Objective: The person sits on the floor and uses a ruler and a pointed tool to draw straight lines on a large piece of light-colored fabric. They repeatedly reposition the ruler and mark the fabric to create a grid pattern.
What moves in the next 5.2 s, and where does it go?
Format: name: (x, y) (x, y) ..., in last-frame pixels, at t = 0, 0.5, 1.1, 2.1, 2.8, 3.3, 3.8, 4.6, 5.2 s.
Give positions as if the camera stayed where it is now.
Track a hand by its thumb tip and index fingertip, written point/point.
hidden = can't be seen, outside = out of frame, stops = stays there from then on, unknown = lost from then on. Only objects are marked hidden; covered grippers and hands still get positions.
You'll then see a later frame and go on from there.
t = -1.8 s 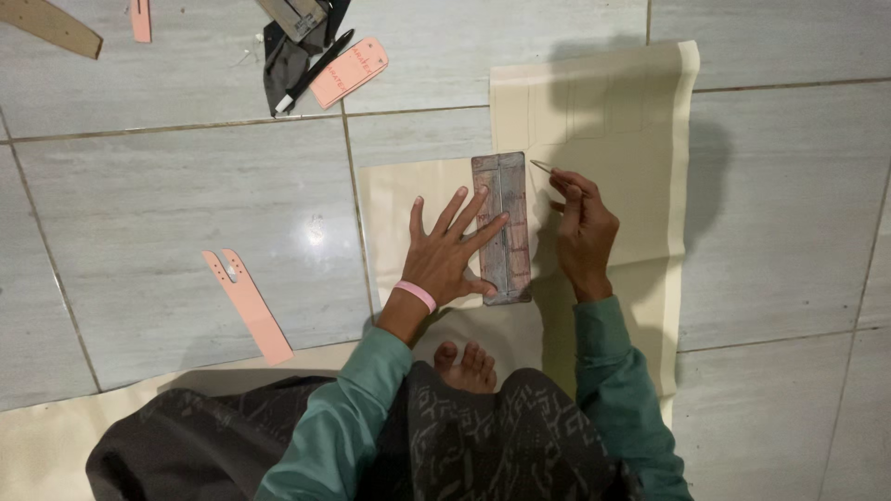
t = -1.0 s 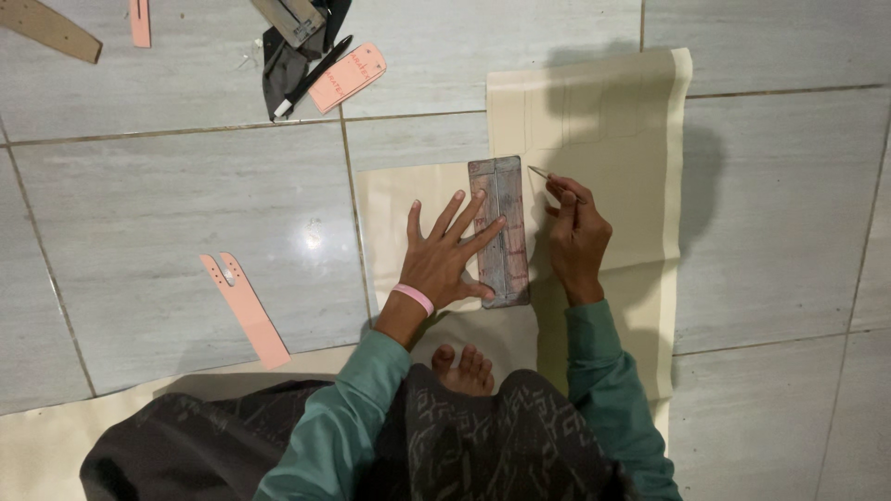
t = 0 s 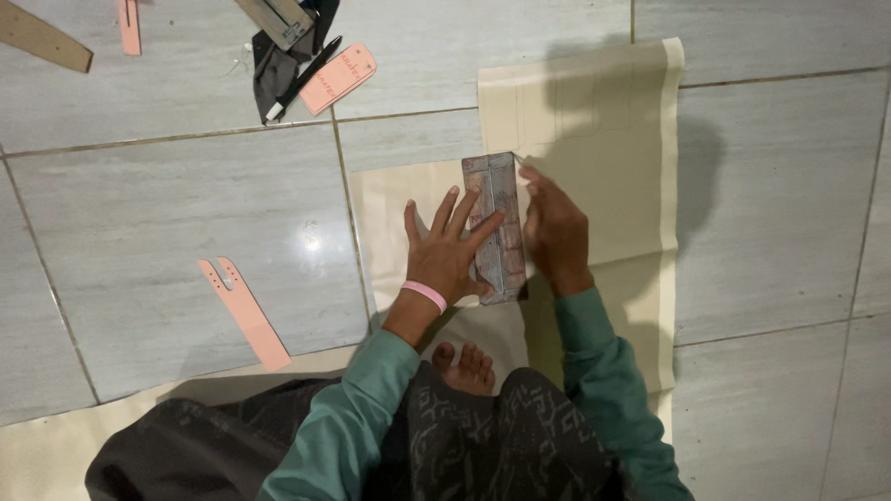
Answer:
brown-grey rectangular ruler template: (494, 228) (493, 227) (496, 234) (553, 222) (538, 225) (534, 224) stops
thin pointed marking tool: (525, 163) (511, 319) (531, 216) hidden hidden hidden hidden (579, 168) (564, 166)
left hand: (487, 301)/(501, 214) (485, 300)/(499, 213) (484, 305)/(485, 206) (541, 283)/(517, 183) (523, 283)/(514, 192) (519, 285)/(510, 193) (520, 284)/(509, 191) (517, 290)/(532, 196) (520, 294)/(534, 198)
right hand: (538, 193)/(526, 174) (533, 336)/(517, 317) (548, 240)/(533, 223) (554, 300)/(576, 238) (541, 302)/(562, 242) (537, 301)/(557, 239) (538, 299)/(556, 238) (594, 191)/(586, 174) (581, 186)/(572, 170)

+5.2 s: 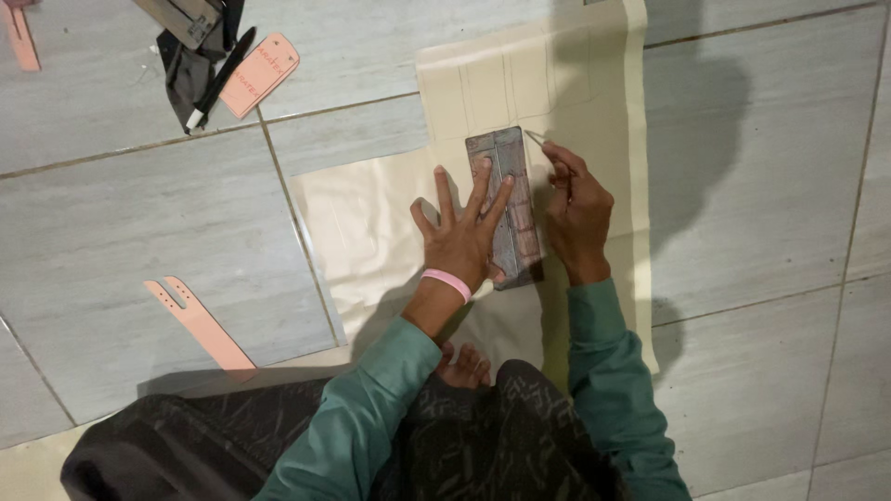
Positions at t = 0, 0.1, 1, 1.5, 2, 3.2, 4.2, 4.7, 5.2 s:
brown-grey rectangular ruler template: (504, 207) (505, 207) (506, 207) (510, 211) (537, 201) (535, 199) (532, 208) stops
thin pointed marking tool: (540, 141) (537, 139) (570, 271) (577, 252) (584, 234) (585, 238) (574, 257) (572, 289) (587, 265)
left hand: (499, 283)/(509, 178) (500, 284)/(510, 178) (501, 283)/(512, 180) (501, 288)/(493, 182) (534, 282)/(538, 194) (534, 283)/(535, 193) (529, 286)/(534, 197) (528, 286)/(534, 197) (530, 290)/(514, 183)
right hand: (560, 164)/(550, 145) (558, 167)/(548, 145) (594, 291)/(580, 277) (532, 288)/(525, 276) (628, 260)/(609, 242) (626, 257)/(605, 241) (584, 281)/(576, 256) (593, 303)/(579, 288) (553, 236)/(548, 215)

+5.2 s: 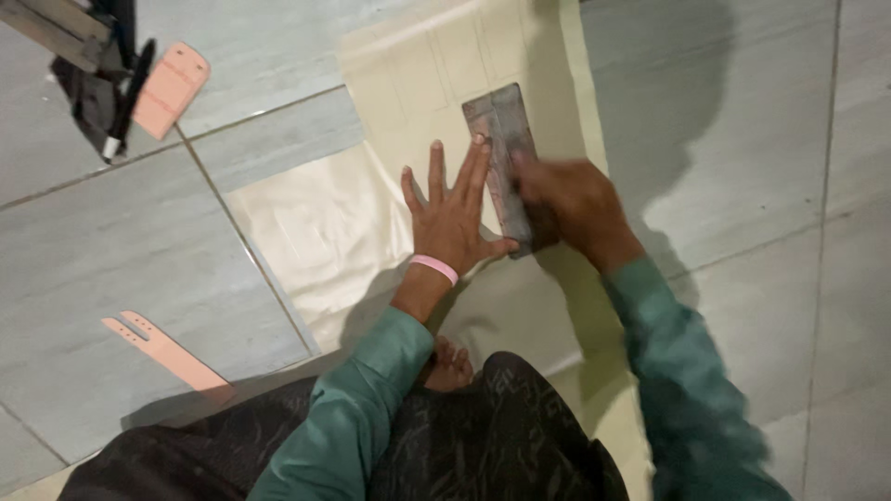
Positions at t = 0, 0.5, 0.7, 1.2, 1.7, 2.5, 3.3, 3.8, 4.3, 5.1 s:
brown-grey rectangular ruler template: (507, 170) (515, 164) (516, 161) (516, 165) (520, 165) (520, 164) (517, 159) (520, 157) (521, 156) (527, 149)
thin pointed marking tool: (569, 221) (581, 192) (590, 198) (588, 198) (588, 199) (587, 184) (553, 86) (556, 87) (547, 83) (575, 232)
left hand: (513, 253)/(481, 145) (523, 250)/(518, 160) (525, 249)/(518, 160) (526, 250)/(487, 146) (527, 252)/(490, 143) (532, 252)/(494, 141) (527, 236)/(523, 152) (526, 241)/(489, 131) (527, 241)/(521, 145) (533, 233)/(526, 135)
right hand: (528, 194)/(519, 172) (633, 207)/(605, 195) (638, 213)/(612, 201) (634, 212)/(608, 201) (635, 213)/(608, 203) (630, 198)/(607, 186) (585, 97)/(565, 88) (591, 99)/(570, 93) (575, 93)/(558, 86) (606, 241)/(584, 231)

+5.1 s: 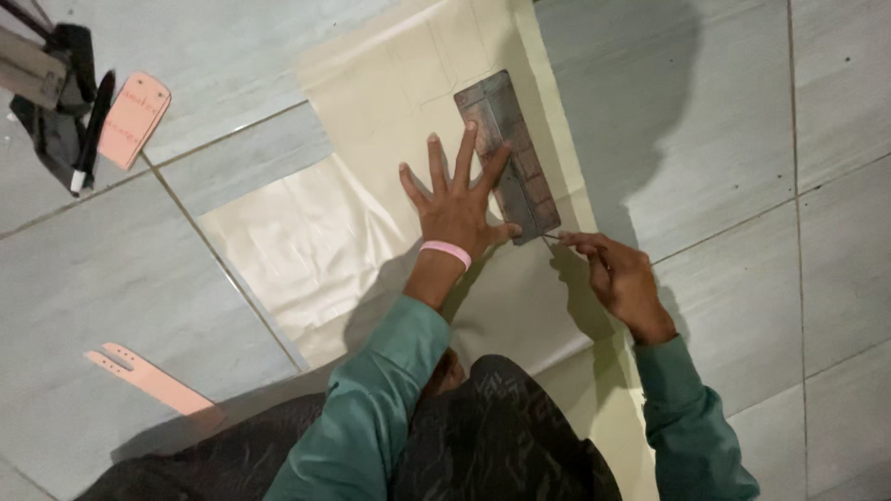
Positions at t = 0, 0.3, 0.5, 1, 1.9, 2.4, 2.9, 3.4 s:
brown-grey rectangular ruler template: (508, 157) (499, 162) (436, 211) (303, 394) outside outside outside outside
thin pointed marking tool: (560, 238) (584, 222) (619, 234) hidden hidden hidden hidden hidden
left hand: (518, 241)/(506, 143) (503, 245)/(511, 162) (430, 287)/(448, 207) (349, 421)/(267, 390) outside outside outside outside
right hand: (591, 247)/(569, 237) (625, 229)/(605, 221) (645, 245)/(630, 243) (346, 499)/(347, 465) outside outside outside outside

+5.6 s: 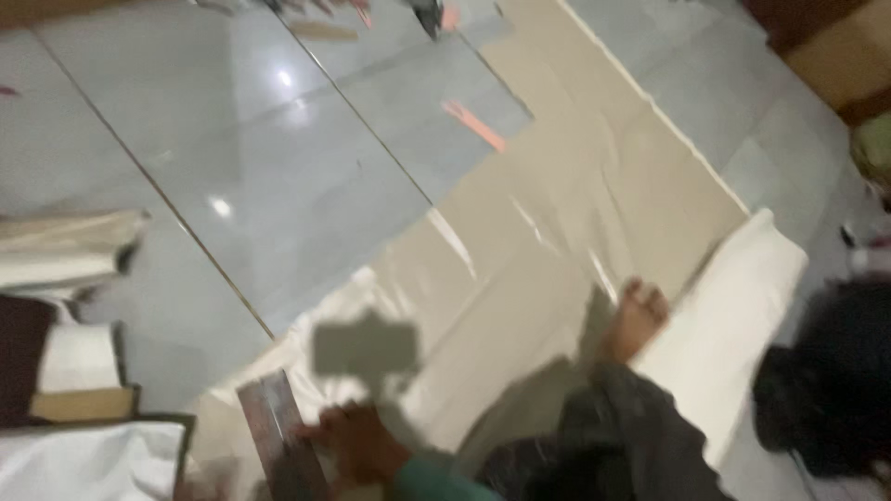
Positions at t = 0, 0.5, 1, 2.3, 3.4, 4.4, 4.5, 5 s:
brown-grey rectangular ruler template: (284, 443) (301, 442) (284, 490) (251, 487) (241, 496) (228, 478) (225, 477) (220, 476)
folded shiny white fabric: (86, 466) (86, 466) (86, 466) outside outside stops
right hand: (628, 289)/(640, 276) (593, 373)/(602, 326) outside/(308, 457) outside/(278, 465) outside outside/(258, 469) outside/(252, 467) outside/(253, 468)

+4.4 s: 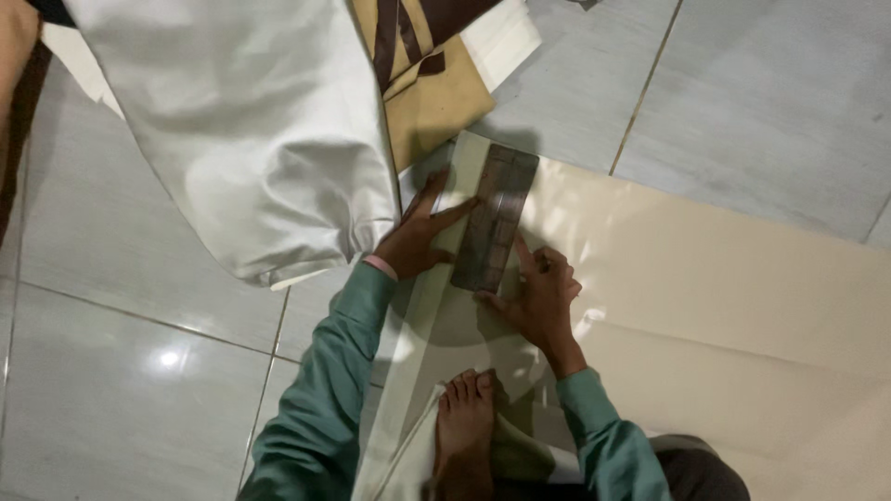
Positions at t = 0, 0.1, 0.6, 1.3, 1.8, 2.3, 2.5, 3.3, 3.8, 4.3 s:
left hand: (453, 262)/(479, 197) (453, 260)/(480, 197) (450, 258)/(475, 191) (482, 240)/(485, 194) (483, 278)/(508, 253) (472, 272)/(493, 246) (474, 267)/(503, 236) (478, 229)/(512, 205) (468, 259)/(517, 204) (470, 263)/(501, 180)
right hand: (479, 302)/(520, 237) (476, 297)/(518, 232) (472, 292)/(514, 232) (479, 287)/(517, 231) (472, 292)/(460, 279) (497, 236)/(476, 220) (531, 160)/(506, 144) (517, 298)/(497, 271) (525, 312)/(513, 293) (504, 280)/(490, 258)

